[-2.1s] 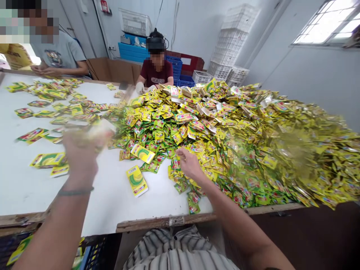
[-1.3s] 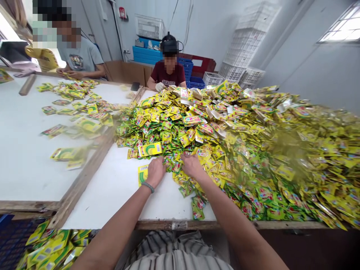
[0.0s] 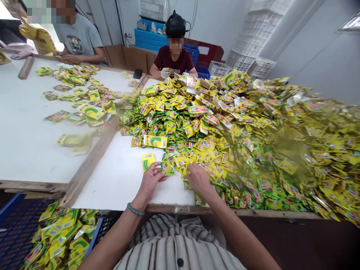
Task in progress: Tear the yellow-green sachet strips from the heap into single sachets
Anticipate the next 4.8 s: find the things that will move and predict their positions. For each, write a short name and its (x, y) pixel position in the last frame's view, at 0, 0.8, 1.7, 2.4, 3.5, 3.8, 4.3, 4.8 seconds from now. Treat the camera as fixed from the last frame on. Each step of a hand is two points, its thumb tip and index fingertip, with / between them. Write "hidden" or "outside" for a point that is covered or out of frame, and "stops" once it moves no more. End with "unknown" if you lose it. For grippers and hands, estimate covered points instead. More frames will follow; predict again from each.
yellow-green carton pack: (148, 163) (149, 166) (169, 175) (173, 181) (171, 184) stops
small yellow sachet: (184, 171) (179, 167) (186, 159) (180, 161) (179, 172) hidden hidden hidden
left hand: (168, 171)/(162, 164) (152, 167)/(151, 160) (167, 173)/(170, 170) (173, 178)/(175, 173) (171, 179)/(172, 176) (174, 182)/(174, 178) stops
right hand: (188, 175)/(189, 172) (175, 170)/(177, 174) (185, 162)/(182, 160) (179, 166)/(179, 165) (181, 174)/(183, 178) (178, 177)/(179, 176) (178, 177)/(182, 181) (180, 175)/(187, 180)

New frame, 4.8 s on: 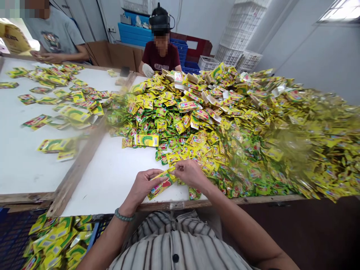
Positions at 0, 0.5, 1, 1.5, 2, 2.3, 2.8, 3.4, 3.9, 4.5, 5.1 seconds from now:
yellow-green carton pack: (161, 183) (161, 183) (162, 181) (79, 113) hidden hidden hidden hidden hidden hidden hidden
small green sachet: hidden hidden (160, 154) (160, 154) (160, 154) (163, 167) (164, 172) (160, 170) (162, 171) (163, 182) (157, 169)
left hand: (166, 178)/(165, 173) (165, 178)/(164, 172) (165, 176)/(167, 171) (108, 116)/(98, 116) (164, 156)/(159, 155) (164, 165)/(164, 166) (161, 166)/(164, 163) (166, 171)/(164, 166) (167, 170)/(163, 169) (166, 177)/(162, 179) (160, 165)/(158, 168)
right hand: (172, 172)/(179, 176) (172, 175)/(177, 179) (166, 178)/(168, 166) (173, 160)/(170, 151) (169, 161)/(168, 157) (166, 161)/(166, 164) (166, 168)/(165, 166) (173, 171)/(167, 171) (171, 167)/(169, 167) (169, 168)/(170, 173) (171, 158)/(171, 162)

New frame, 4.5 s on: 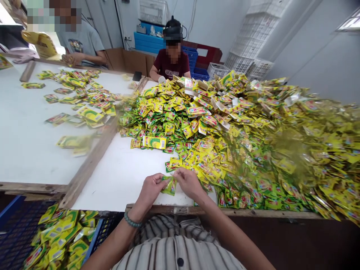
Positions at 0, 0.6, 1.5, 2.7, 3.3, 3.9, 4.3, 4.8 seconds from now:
yellow-green carton pack: (155, 142) (155, 142) (153, 138) (172, 178) (173, 180) (172, 181) (170, 170) (126, 152)
small green sachet: (168, 184) (164, 171) hidden hidden hidden hidden hidden hidden
small yellow sachet: (175, 163) (173, 167) (180, 165) (181, 159) (181, 168) hidden hidden hidden
left hand: (172, 180)/(168, 181) (166, 167)/(164, 170) (166, 135)/(160, 140) (171, 170)/(170, 168) (174, 177)/(172, 170) (174, 174)/(173, 170) (172, 182)/(173, 174) (138, 127)/(129, 126)
right hand: (175, 171)/(175, 176) (178, 161)/(177, 164) (178, 166)/(178, 166) (176, 161)/(177, 158) (178, 171)/(181, 168) (175, 173)/(172, 178) (169, 174)/(168, 179) (182, 152)/(184, 149)

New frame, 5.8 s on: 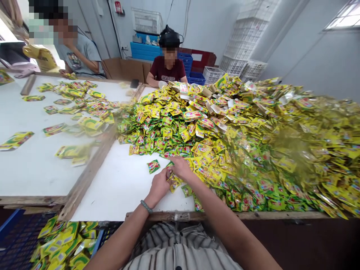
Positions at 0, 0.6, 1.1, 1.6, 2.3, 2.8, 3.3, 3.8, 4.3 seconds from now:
yellow-green carton pack: (192, 116) (192, 116) (192, 116) (192, 116) (197, 116) (176, 163) (172, 192) (174, 194) (172, 189)
small yellow sachet: (174, 181) (168, 177) (175, 171) hidden hidden hidden hidden hidden hidden
small green sachet: (170, 165) (187, 165) (184, 169) (199, 168) (204, 172) (200, 168) (194, 171) (182, 175) (187, 169)
left hand: (171, 180)/(170, 176) (166, 173)/(162, 167) (178, 170)/(169, 162) (188, 137)/(183, 131) (195, 123)/(196, 113) (174, 164)/(174, 159) (177, 191)/(166, 177) (176, 192)/(167, 182) (178, 184)/(171, 181)
right hand: (170, 166)/(168, 159) (181, 166)/(183, 166) (181, 167)/(179, 168) (192, 165)/(191, 164) (198, 170)/(199, 169) (194, 166)/(192, 166) (190, 170)/(189, 167) (179, 176)/(178, 170) (183, 170)/(181, 166)

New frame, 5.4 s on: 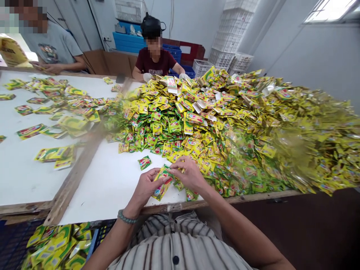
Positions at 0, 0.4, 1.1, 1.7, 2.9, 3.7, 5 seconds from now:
yellow-green carton pack: (194, 118) (194, 118) (194, 118) (194, 118) (194, 118) (191, 119) (160, 170)
small green sachet: (145, 162) (145, 162) (145, 162) (150, 164) (162, 167) hidden hidden
small yellow sachet: hidden hidden hidden (169, 156) (171, 165) hidden (180, 159)
left hand: (168, 178)/(166, 173) (168, 183)/(168, 177) (138, 136)/(132, 135) (154, 164)/(150, 166) (169, 167)/(165, 162) (163, 156)/(161, 160) (158, 167)/(157, 164)
right hand: (168, 170)/(167, 171) (165, 174)/(173, 185) (180, 161)/(179, 160) (170, 159)/(168, 152) (170, 167)/(171, 159) (191, 126)/(192, 125) (176, 164)/(178, 162)

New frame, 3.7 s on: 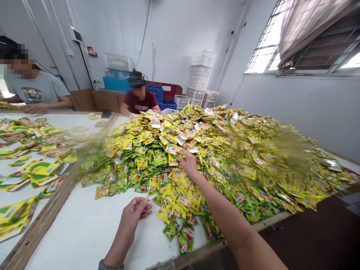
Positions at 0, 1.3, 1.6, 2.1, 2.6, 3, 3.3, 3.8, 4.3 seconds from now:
yellow-green carton pack: (175, 150) (146, 217) (147, 220) (148, 225) (149, 222) (149, 225) (145, 228) (143, 226) hidden
small yellow sachet: hidden (167, 198) (168, 197) (165, 200) (164, 202) (161, 207) hidden hidden hidden
left hand: (149, 197)/(147, 202) (143, 214)/(142, 208) (148, 218)/(146, 211) (148, 222)/(147, 215) (148, 223)/(147, 214) (149, 222)/(148, 214) (149, 220)/(146, 213) (149, 224)/(150, 220) (90, 160)/(93, 164)
right hand: (176, 158)/(177, 156) (163, 205)/(165, 202) (162, 202)/(165, 202) (159, 205)/(161, 203) (164, 205)/(166, 206) (162, 210)/(161, 211) (155, 220)/(153, 214) (150, 220)/(150, 211) (168, 184)/(169, 175)

